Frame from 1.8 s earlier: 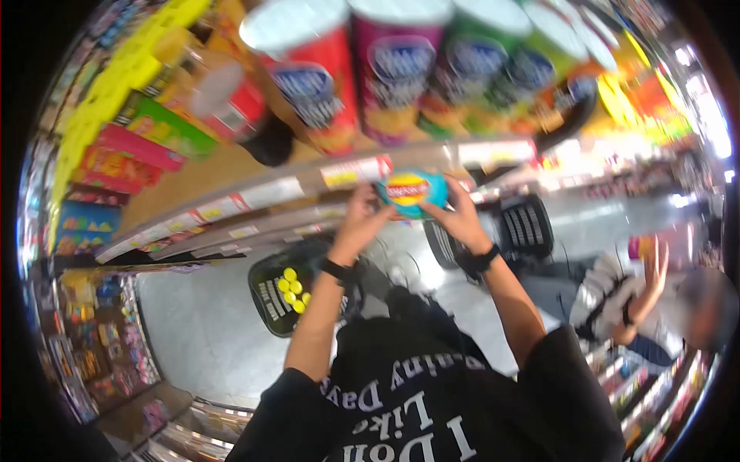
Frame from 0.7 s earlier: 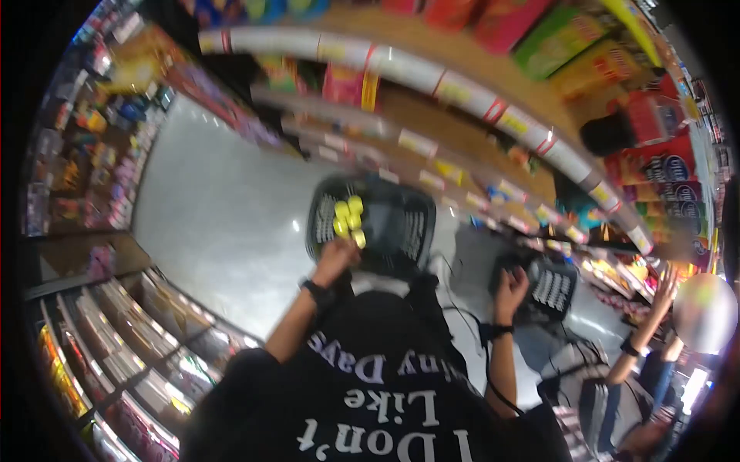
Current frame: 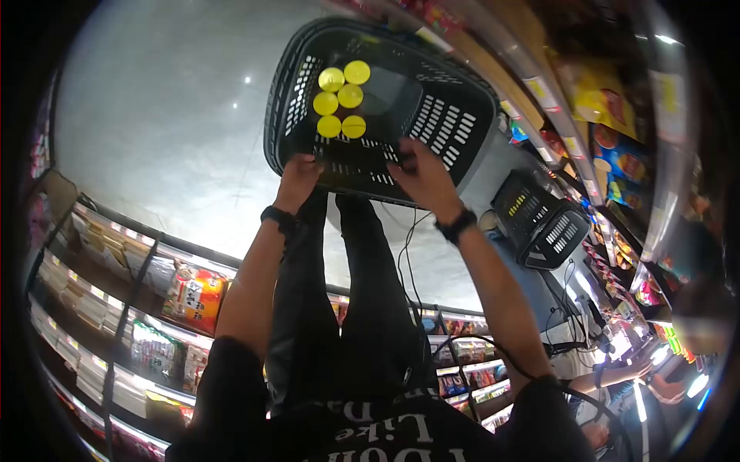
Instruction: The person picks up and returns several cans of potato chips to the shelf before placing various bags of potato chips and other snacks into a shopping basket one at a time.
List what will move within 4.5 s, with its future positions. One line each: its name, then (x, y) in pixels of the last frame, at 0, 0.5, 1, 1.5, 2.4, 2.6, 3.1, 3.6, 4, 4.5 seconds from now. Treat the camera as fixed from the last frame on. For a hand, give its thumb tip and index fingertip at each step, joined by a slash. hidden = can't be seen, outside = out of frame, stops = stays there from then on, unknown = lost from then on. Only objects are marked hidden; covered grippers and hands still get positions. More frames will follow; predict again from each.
red-orange Lay's chip can: (350, 97) (352, 97) (346, 99) (363, 111) hidden hidden hidden hidden hidden hidden
left hand: (317, 166)/(313, 158) (317, 174)/(315, 163) (311, 180)/(313, 172) (305, 190)/(309, 179) unknown
right hand: (391, 167)/(402, 144) (345, 102)/(363, 97) (336, 108)/(349, 91) (353, 127)/(374, 107) unknown

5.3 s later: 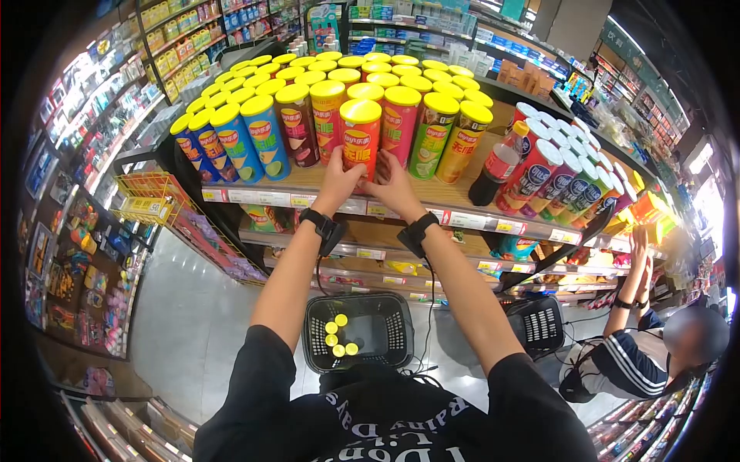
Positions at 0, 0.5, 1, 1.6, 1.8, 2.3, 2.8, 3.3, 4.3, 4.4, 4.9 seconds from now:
green Lay's chip can: (341, 320) (341, 320) (341, 320) (341, 320) (341, 320) (342, 322) (361, 321) (395, 296) (329, 239) (348, 238) (452, 154)
left hand: (364, 163)/(354, 146) (365, 168)/(359, 150) (372, 174)/(353, 148) (321, 344)/(307, 339) (330, 367)/(319, 363) (326, 375)/(318, 370) (327, 355)/(323, 349) (367, 327)/(377, 303) (313, 281)/(317, 245) (326, 281)/(330, 242) (428, 201)/(424, 170)
right hand: (359, 184)/(378, 149) (360, 183)/(383, 152) (364, 191)/(379, 163) (388, 346)/(387, 341) (362, 345)/(360, 334) (345, 327)/(345, 317) (370, 320)/(378, 307) (417, 255)/(419, 239) (318, 275)/(337, 232) (336, 276)/(356, 234) (438, 185)/(463, 155)

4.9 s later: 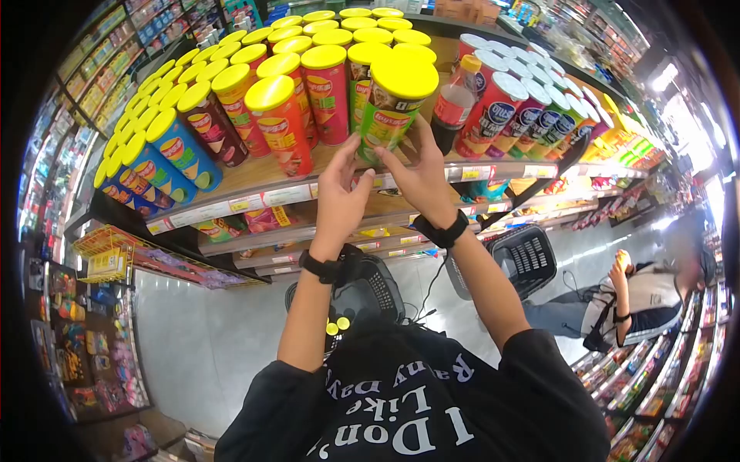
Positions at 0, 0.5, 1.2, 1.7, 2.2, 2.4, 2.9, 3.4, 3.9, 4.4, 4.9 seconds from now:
green Lay's chip can: (391, 110) (375, 115) (382, 116) stops
maroon Lay's chip can: (343, 323) (343, 323) (343, 323) (337, 325) (339, 315) (320, 316) (300, 311) (315, 247) (207, 155) (206, 148) (200, 151)
left hand: (373, 173)/(360, 137) (374, 165)/(360, 138) (302, 349)/(292, 351) (317, 376)/(311, 375) (297, 374)/(297, 372) (282, 368)/(280, 363) (275, 353)/(282, 327) (321, 314)/(308, 264) (229, 216)/(202, 179) (229, 214)/(211, 181) (237, 258)/(223, 233)
right hand: (381, 152)/(403, 109) (381, 148)/(395, 111) (352, 278)/(347, 268) (332, 332)/(330, 319) (331, 319)/(338, 307) (324, 301)/(329, 301) (321, 271)/(315, 255) (319, 239)/(337, 158) (212, 208)/(225, 165) (223, 188)/(237, 151) (241, 237)/(238, 201)

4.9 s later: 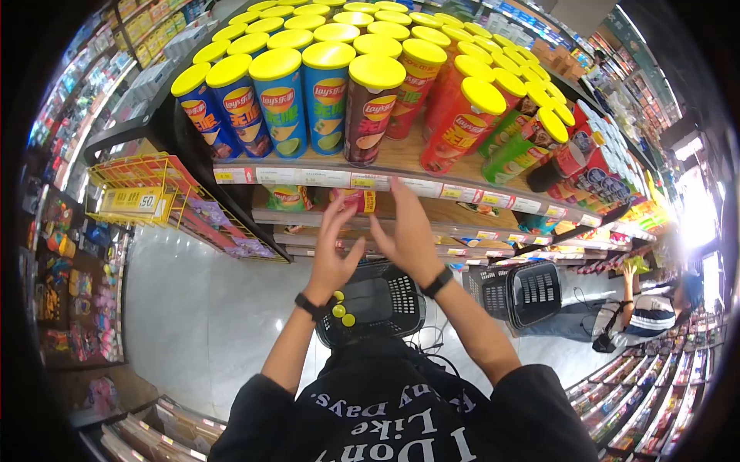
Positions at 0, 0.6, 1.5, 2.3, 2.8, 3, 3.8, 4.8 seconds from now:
pinkish-red Lay's chip can: (348, 320) (348, 320) (350, 320) (422, 308) (468, 302) (485, 281) (428, 129) (420, 118)
left hand: (360, 239)/(355, 207) (344, 330)/(345, 329) (351, 312)/(350, 321) (377, 295)/(394, 309) (471, 299)/(448, 257) (500, 287)/(481, 243) (445, 160)/(419, 128) (373, 203)/(367, 190)
right hand: (376, 218)/(394, 180) (425, 309)/(419, 304) (440, 322)/(437, 322) (439, 321)/(435, 287) (468, 332)/(448, 292) (472, 324)/(471, 265) (407, 226)/(458, 160) (421, 259)/(435, 221)

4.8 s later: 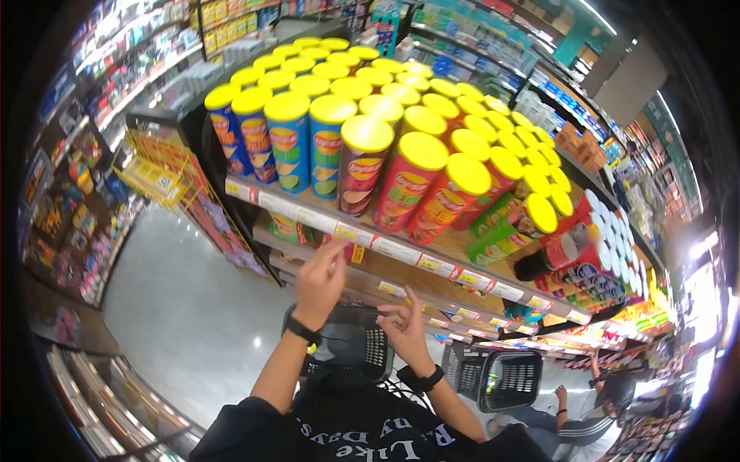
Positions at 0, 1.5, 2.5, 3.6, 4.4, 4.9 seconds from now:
pink Lay's chip can: hidden (307, 339) (490, 339) (488, 224) (478, 212) (474, 213)
left hand: (342, 254)/(340, 240) (291, 367)/(282, 358) (461, 369)/(461, 351) (464, 262)/(457, 230) (466, 255)/(456, 224) (469, 265)/(460, 231)
right hand: (382, 318)/(406, 287) (318, 345)/(323, 333) (501, 334)/(509, 300) (479, 265)/(518, 243) (474, 269)/(487, 247) (469, 275)/(476, 253)

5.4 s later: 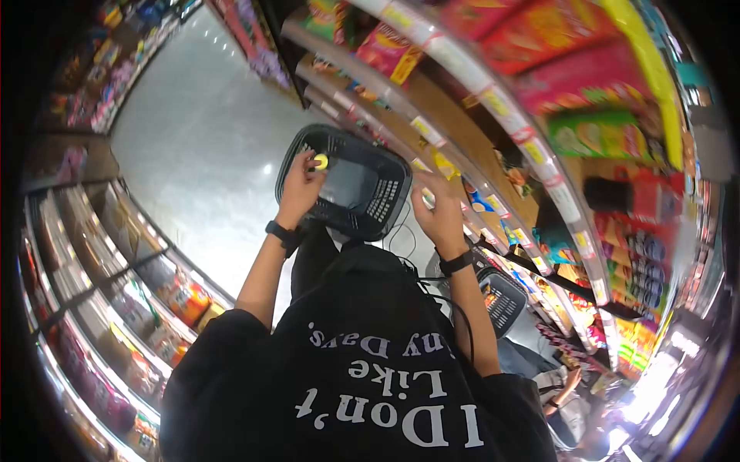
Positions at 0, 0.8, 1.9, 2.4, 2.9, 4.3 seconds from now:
yellow Lay's chip can: (320, 162) (322, 163) (359, 222) (469, 294) (558, 282) (626, 170)
left hand: (323, 173)/(314, 153) (272, 206)/(270, 201) (303, 214)/(316, 212) (384, 288)/(407, 305) (471, 227)/(482, 235) (572, 220)/(582, 186)
right hand: (417, 188)/(419, 174) (315, 168)/(328, 151) (389, 216)/(394, 211) (524, 293)/(539, 269) (565, 316)/(629, 296) (659, 169)/(694, 167)

